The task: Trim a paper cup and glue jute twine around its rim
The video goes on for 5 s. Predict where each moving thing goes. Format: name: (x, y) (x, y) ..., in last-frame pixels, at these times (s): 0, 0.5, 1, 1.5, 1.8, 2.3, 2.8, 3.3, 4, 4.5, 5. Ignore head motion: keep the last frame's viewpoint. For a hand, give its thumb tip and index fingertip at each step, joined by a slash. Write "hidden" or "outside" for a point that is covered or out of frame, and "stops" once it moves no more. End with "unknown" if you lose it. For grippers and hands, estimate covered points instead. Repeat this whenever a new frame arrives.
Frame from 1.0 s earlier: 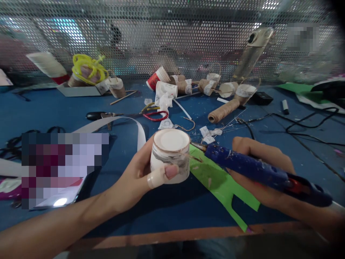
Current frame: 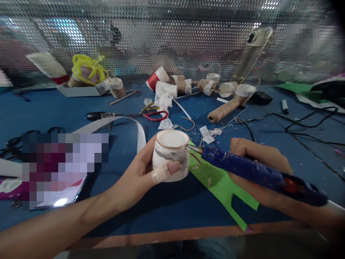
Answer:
white printed paper cup: (171, 154) (172, 152) (181, 157) (184, 160) (185, 161) (187, 163) (187, 164) (187, 165) (187, 166) (188, 169) (187, 172)
blue hot glue gun: (254, 173) (251, 166) (247, 170) (247, 159) (244, 150) (243, 149) (243, 151) (243, 150) (244, 150) (241, 147) (239, 146)
jute twine strand: (195, 158) (195, 158) (195, 158) (205, 155) (206, 155) (207, 157) (207, 158) stops
left hand: (176, 165)/(179, 141) (176, 160)/(180, 138) (191, 167)/(188, 145) (194, 171)/(190, 146) (195, 173)/(191, 149) (196, 176)/(192, 150) (197, 178)/(193, 151) (195, 179)/(195, 150) (195, 179)/(196, 151) (196, 184)/(200, 156) (198, 182)/(203, 155)
right hand: (224, 171)/(244, 173) (226, 164)/(242, 169) (204, 177)/(226, 164) (210, 161)/(218, 153) (207, 157)/(213, 154) (206, 159)/(214, 156) (206, 158)/(214, 155) (207, 158)/(214, 156) (208, 158)/(213, 156) (207, 161)/(213, 156) (209, 163)/(209, 160)

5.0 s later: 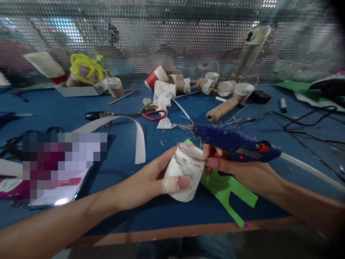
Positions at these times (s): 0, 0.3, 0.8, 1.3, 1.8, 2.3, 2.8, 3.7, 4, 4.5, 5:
white printed paper cup: (184, 170) (184, 169) (175, 159) (171, 155) (170, 157) (170, 154) stops
blue hot glue gun: (236, 144) (238, 147) (244, 145) (257, 165) (257, 169) (252, 168) (248, 162) (251, 173) (251, 167) (251, 172) (252, 165)
jute twine strand: (204, 159) (204, 159) (198, 148) (192, 149) stops
left hand: (195, 180)/(201, 154) (195, 179)/(198, 152) (173, 156)/(186, 144) (174, 165)/(182, 141) (172, 172)/(179, 139) (180, 166)/(179, 139) stops
right hand: (206, 161)/(207, 158) (203, 163)/(209, 157) (206, 160)/(207, 152) (219, 163)/(239, 169) (224, 165)/(241, 172) (227, 163)/(246, 171) (226, 162)/(237, 167) (222, 169)/(243, 173) (224, 163)/(243, 172) (224, 168)/(243, 172) (230, 161)/(242, 171)

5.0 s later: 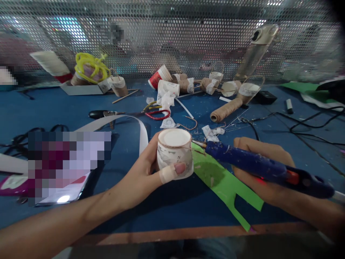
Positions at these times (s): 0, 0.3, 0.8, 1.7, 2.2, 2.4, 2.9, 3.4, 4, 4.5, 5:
white printed paper cup: (175, 153) (176, 154) (180, 156) (183, 159) (185, 164) (186, 165) (188, 167) (187, 169) (196, 210) (199, 206) (194, 196)
blue hot glue gun: (260, 167) (259, 160) (251, 153) (254, 143) (246, 140) (245, 140) (245, 142) (243, 139) (196, 124) (193, 123) (208, 118)
jute twine strand: (199, 152) (199, 152) (204, 153) (206, 151) (208, 153) (208, 154) (210, 156) (210, 151) (192, 126) stops
left hand: (186, 166)/(183, 140) (184, 169)/(185, 143) (194, 166)/(189, 143) (196, 170)/(192, 147) (197, 175)/(194, 147) (199, 178)/(195, 148) (201, 182)/(199, 152) (199, 184)/(199, 152) outside/(224, 188) outside/(226, 188) (195, 245)/(218, 181)
right hand: (237, 162)/(250, 173) (234, 161)/(235, 164) (212, 158)/(221, 157) (212, 152)/(216, 152) (210, 152)/(214, 154) (209, 152)/(215, 156) (208, 153)/(213, 160) (210, 146)/(213, 146) (207, 134)/(200, 126) (212, 135)/(199, 125) (209, 127)/(210, 122)

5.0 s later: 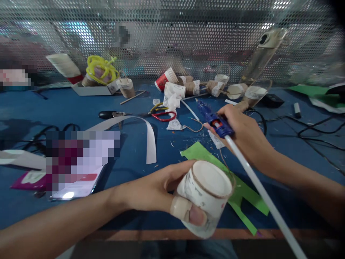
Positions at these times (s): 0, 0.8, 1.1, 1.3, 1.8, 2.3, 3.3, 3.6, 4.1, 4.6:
white printed paper cup: (204, 197) (186, 155) (185, 153) (184, 156) (181, 152) (183, 153) (184, 154) stops
blue hot glue gun: (215, 121) (262, 141) (259, 153) (259, 156) (264, 157) (265, 165) (264, 183) (265, 178) (262, 185) (264, 182)
left hand: (208, 244)/(227, 184) (195, 161)/(194, 141) (188, 152)/(195, 137) (192, 156)/(196, 143) (188, 155)/(189, 138) (189, 159)/(188, 139) (195, 168)/(193, 142) (196, 166)/(192, 142) (199, 168)/(193, 146) (198, 169)/(191, 144)
right hand: (216, 130)/(217, 125) (226, 152)/(222, 146) (225, 163)/(227, 155) (224, 164)/(226, 157) (231, 159)/(245, 164) (233, 166)/(247, 170) (233, 176)/(255, 180) (235, 174)/(255, 178) (236, 178)/(251, 181) (235, 177)/(254, 181)

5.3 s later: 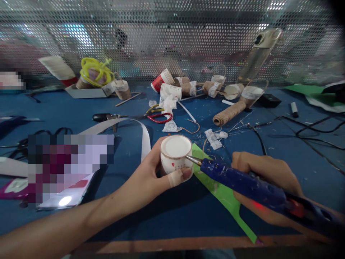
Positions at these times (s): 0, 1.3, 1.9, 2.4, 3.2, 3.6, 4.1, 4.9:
white printed paper cup: (176, 158) (176, 159) (176, 162) (177, 162) (178, 163) (177, 162) (177, 164) (178, 165)
blue hot glue gun: (260, 191) (259, 181) (259, 178) (261, 190) (263, 190) (262, 178) (263, 179) (260, 171)
left hand: (193, 172)/(186, 149) (189, 171)/(186, 148) (192, 172)/(184, 150) (192, 171)/(188, 150) (188, 173)/(189, 150) (186, 172)/(188, 150) (188, 175)/(185, 155) (189, 176)/(186, 156)
right hand: (236, 186)/(249, 187) (230, 179)/(252, 182) (230, 178)/(253, 181) (232, 184)/(250, 185) (233, 177)/(253, 184) (233, 177)/(252, 180) (234, 178)/(250, 180) (235, 173)/(245, 178)

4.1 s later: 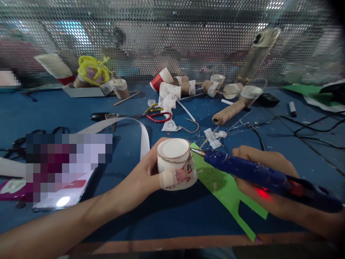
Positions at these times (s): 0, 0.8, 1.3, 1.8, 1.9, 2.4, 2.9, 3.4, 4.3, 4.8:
white printed paper cup: (176, 163) (177, 165) (183, 168) (178, 161) (178, 162) (179, 164) (183, 170) (186, 174) (188, 179) (188, 184)
blue hot glue gun: (262, 178) (259, 169) (248, 157) (263, 164) (267, 166) (261, 159) (254, 157) (251, 156) (248, 159) (245, 156)
jute twine strand: (196, 131) (196, 131) (196, 131) (203, 167) (204, 167) (205, 164) (206, 165) (209, 162) (210, 166) (210, 168)
left hand: (188, 174)/(184, 154) (188, 176)/(186, 155) (197, 176)/(192, 154) (198, 171)/(188, 152) (198, 170)/(187, 151) (198, 171)/(191, 155) (201, 178)/(194, 160) (205, 184)/(196, 165) (206, 193)/(197, 170) (204, 189)/(206, 164)
right hand: (233, 177)/(249, 179) (235, 171)/(244, 177) (210, 170)/(213, 148) (217, 173)/(224, 164) (218, 172)/(225, 164) (215, 166)/(223, 162) (213, 165)/(221, 161) (211, 165)/(220, 160) (209, 174)/(220, 162) (210, 177)/(216, 160)

